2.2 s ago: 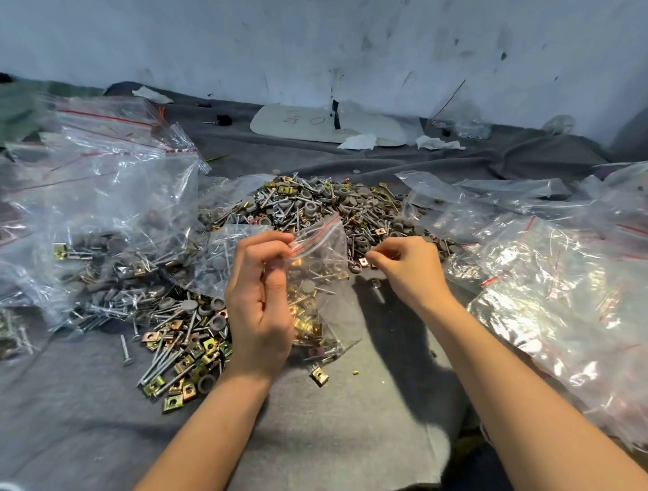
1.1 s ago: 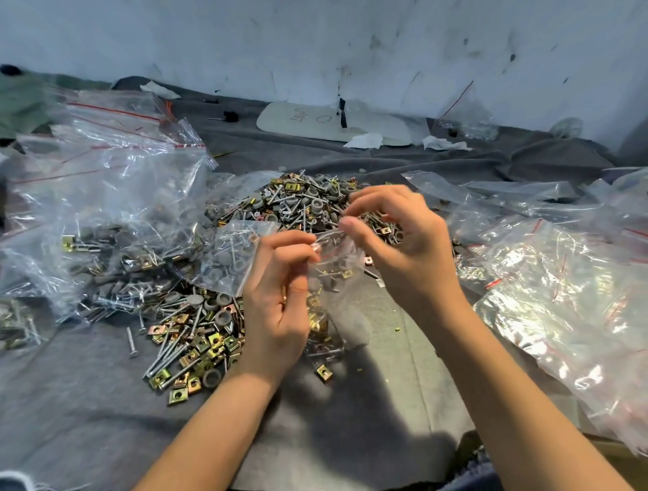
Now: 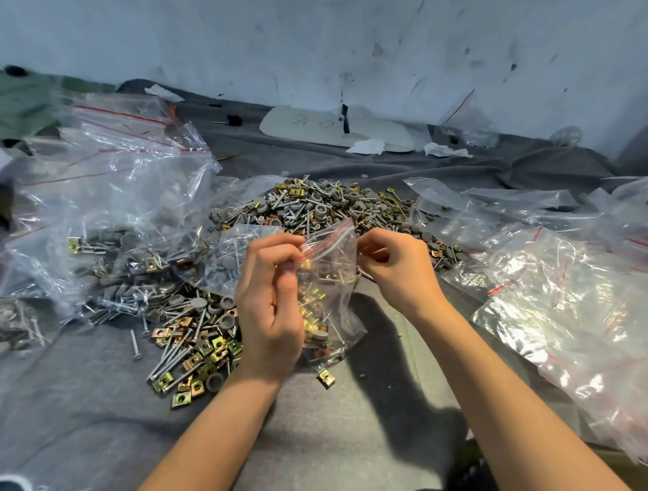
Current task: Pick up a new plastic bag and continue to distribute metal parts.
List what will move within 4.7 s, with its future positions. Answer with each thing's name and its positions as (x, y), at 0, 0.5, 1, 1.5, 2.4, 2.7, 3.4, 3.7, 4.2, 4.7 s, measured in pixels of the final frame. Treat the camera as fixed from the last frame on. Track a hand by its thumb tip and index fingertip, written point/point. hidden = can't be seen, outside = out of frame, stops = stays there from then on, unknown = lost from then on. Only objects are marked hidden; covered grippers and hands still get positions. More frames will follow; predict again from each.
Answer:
clear zip bag with red stripe: (326, 289) (336, 299) (262, 242) (215, 272) (255, 306) (267, 302) (266, 276) (262, 283) (292, 302) (274, 289)
gray round cap: (364, 257) (342, 245) hidden hidden hidden hidden hidden hidden hidden hidden
gray round cap: (215, 383) (215, 383) (215, 383) (215, 383) (215, 383) (215, 383) (216, 390) (216, 393) (319, 224) hidden
left hand: (288, 264)/(304, 252) (310, 272)/(326, 262) (195, 218)/(209, 200) (164, 229)/(185, 228) (250, 259)/(252, 254) (256, 253)/(259, 249) (246, 237)/(254, 229) (242, 237)/(246, 230) (285, 263)/(299, 262) (264, 243)/(271, 239)
right hand: (357, 258)/(349, 252) (345, 236)/(342, 230) (338, 269)/(328, 267) (274, 300)/(270, 297) (281, 299)/(268, 290) (319, 237)/(317, 229) (211, 374)/(220, 367) (221, 385)/(206, 379) (329, 225)/(327, 211) (320, 259)/(315, 255)

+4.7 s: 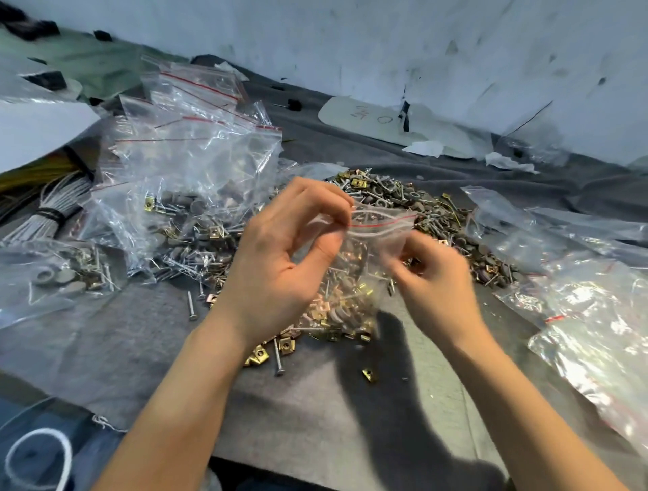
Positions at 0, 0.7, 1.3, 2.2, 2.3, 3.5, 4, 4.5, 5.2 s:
clear zip bag with red stripe: (346, 275) (347, 273) (361, 273) (355, 272) (356, 272) (405, 287) (396, 291) (395, 302) (398, 306)
left hand: (342, 228)/(352, 225) (336, 229)/(344, 225) (356, 234)/(366, 229) (344, 230)/(352, 230) (345, 232)/(355, 231) (368, 239)/(376, 175) (373, 242)/(368, 172) (404, 253)/(396, 256) (401, 263)/(394, 269)
right hand: (379, 254)/(375, 249) (381, 253)/(380, 249) (423, 225)/(414, 216) (383, 269)/(388, 267) (381, 273)/(385, 264) (444, 241)/(457, 220) (431, 249)/(428, 245) (394, 270)/(402, 259) (401, 275)/(410, 271)

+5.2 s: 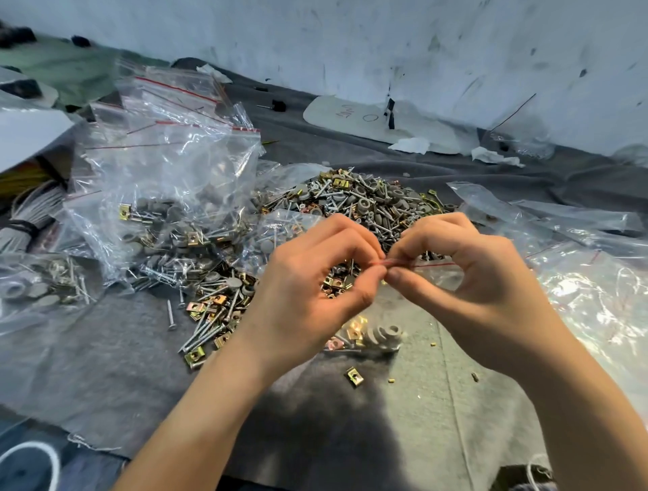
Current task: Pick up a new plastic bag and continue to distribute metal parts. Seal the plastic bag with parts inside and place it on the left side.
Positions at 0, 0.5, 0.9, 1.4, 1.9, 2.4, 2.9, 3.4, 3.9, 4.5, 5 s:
clear zip bag with red stripe: (375, 309) (379, 307) (376, 310) (375, 313) (375, 309) (370, 310) (369, 303) (183, 158) (158, 223) stops
clear zip bag: hidden hidden hidden hidden hidden hidden hidden (576, 309) (511, 255) (393, 288) (413, 288)
left hand: (378, 264)/(372, 271) (382, 258)/(376, 267) (378, 260)/(375, 270) (389, 270)/(382, 271) (381, 265)/(377, 270) (390, 267)/(377, 265) (360, 262)/(358, 258) (199, 97)/outside (388, 230)/(399, 200) (354, 248)/(360, 259) (405, 282)/(403, 306)
right hand: (377, 277)/(386, 272) (386, 281)/(395, 272) (396, 281)/(407, 272) (390, 285)/(393, 277) (419, 284)/(423, 276) (412, 282)/(415, 279) (453, 252)/(457, 257) (548, 335)/(542, 320) (518, 217)/(505, 205) (405, 260)/(415, 225) (440, 244)/(464, 212)

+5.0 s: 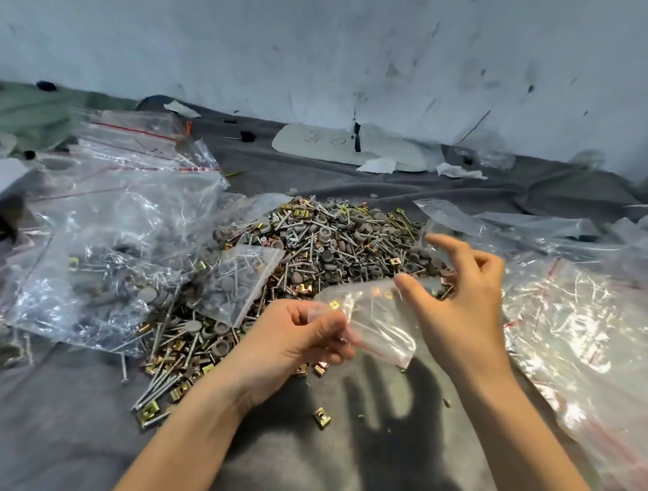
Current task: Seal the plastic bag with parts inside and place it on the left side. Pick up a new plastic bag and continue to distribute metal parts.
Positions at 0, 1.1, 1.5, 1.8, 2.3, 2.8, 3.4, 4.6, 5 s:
clear zip bag: (370, 319) (376, 314) (328, 319) (341, 390) (361, 397) (356, 371) (365, 371) (347, 335) (318, 312)
silver screw: hidden hidden hidden (387, 281) (369, 281) (345, 384) (353, 390) hidden hidden
left hand: (355, 317)/(359, 339) (390, 343)/(368, 344) (287, 277)/(294, 302) (312, 318)/(323, 333) (337, 339)/(338, 346) (322, 309)/(331, 315) (334, 319)/(350, 320) (313, 290)/(329, 294) (281, 263)/(299, 265)
right hand: (396, 270)/(415, 236) (381, 285)/(379, 319) (362, 304)/(380, 308) (384, 280)/(383, 283) (367, 278)/(359, 267) (375, 294)/(380, 297) (383, 269)/(359, 242) (378, 242)/(383, 231) (351, 307)/(353, 301)

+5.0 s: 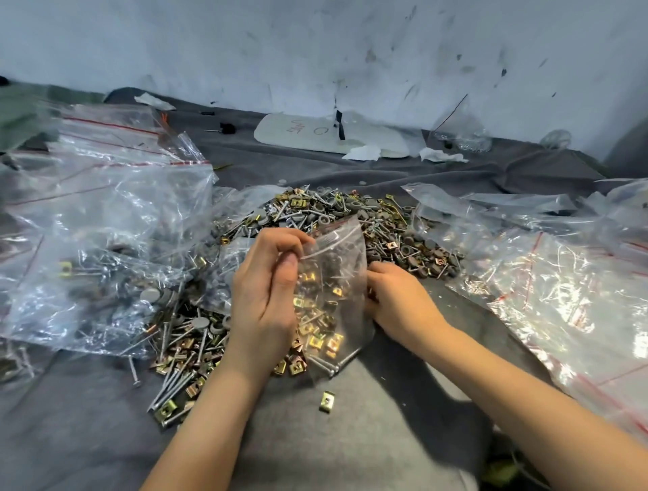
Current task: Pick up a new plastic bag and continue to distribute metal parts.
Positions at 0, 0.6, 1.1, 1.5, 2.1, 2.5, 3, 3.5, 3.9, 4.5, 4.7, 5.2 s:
clear zip bag: (332, 299) (333, 302) (313, 271) (289, 272) (311, 283) (302, 265) (294, 269) (291, 272) (292, 269) (293, 268) (290, 267) (286, 268)
left hand: (292, 253)/(311, 253) (296, 257)/(312, 260) (274, 240)/(291, 248) (244, 236)/(264, 236) (283, 249)/(299, 256) (266, 234)/(286, 239) (261, 235)/(277, 243) (255, 238)/(275, 243) (255, 238)/(274, 242) (260, 235)/(281, 240) (255, 234)/(276, 237) (250, 234)/(273, 236)
right hand: (354, 293)/(355, 288) (393, 213)/(383, 194) (343, 179)/(336, 164) (341, 282)/(340, 270) (328, 164)/(334, 160) (355, 270)/(354, 264) (372, 200)/(369, 201) (374, 231)/(363, 225) (364, 293)/(365, 287) (370, 205)/(368, 206) (332, 267)/(336, 257) (340, 263)/(338, 259)

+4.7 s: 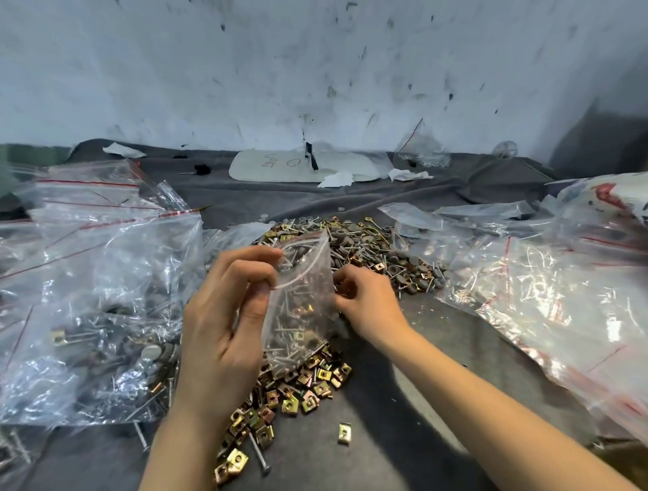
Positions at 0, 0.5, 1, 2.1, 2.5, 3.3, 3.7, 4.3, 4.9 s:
clear zip bag: (299, 306) (296, 307) (300, 309) (305, 311) (292, 304) stops
left hand: (262, 279)/(282, 279) (258, 280)/(280, 279) (263, 279)/(284, 282) (269, 279)/(288, 286) (257, 279)/(277, 281) (245, 278)/(264, 278) (250, 278)/(272, 279) (244, 277)/(265, 277) (253, 278)/(272, 280)
right hand: (327, 295)/(330, 284) (335, 290)/(333, 287) (307, 237)/(302, 218) (297, 232)/(297, 225) (350, 294)/(348, 288) (339, 257)/(347, 261) (326, 204)/(327, 205) (335, 267)/(339, 268) (330, 232)/(324, 223)

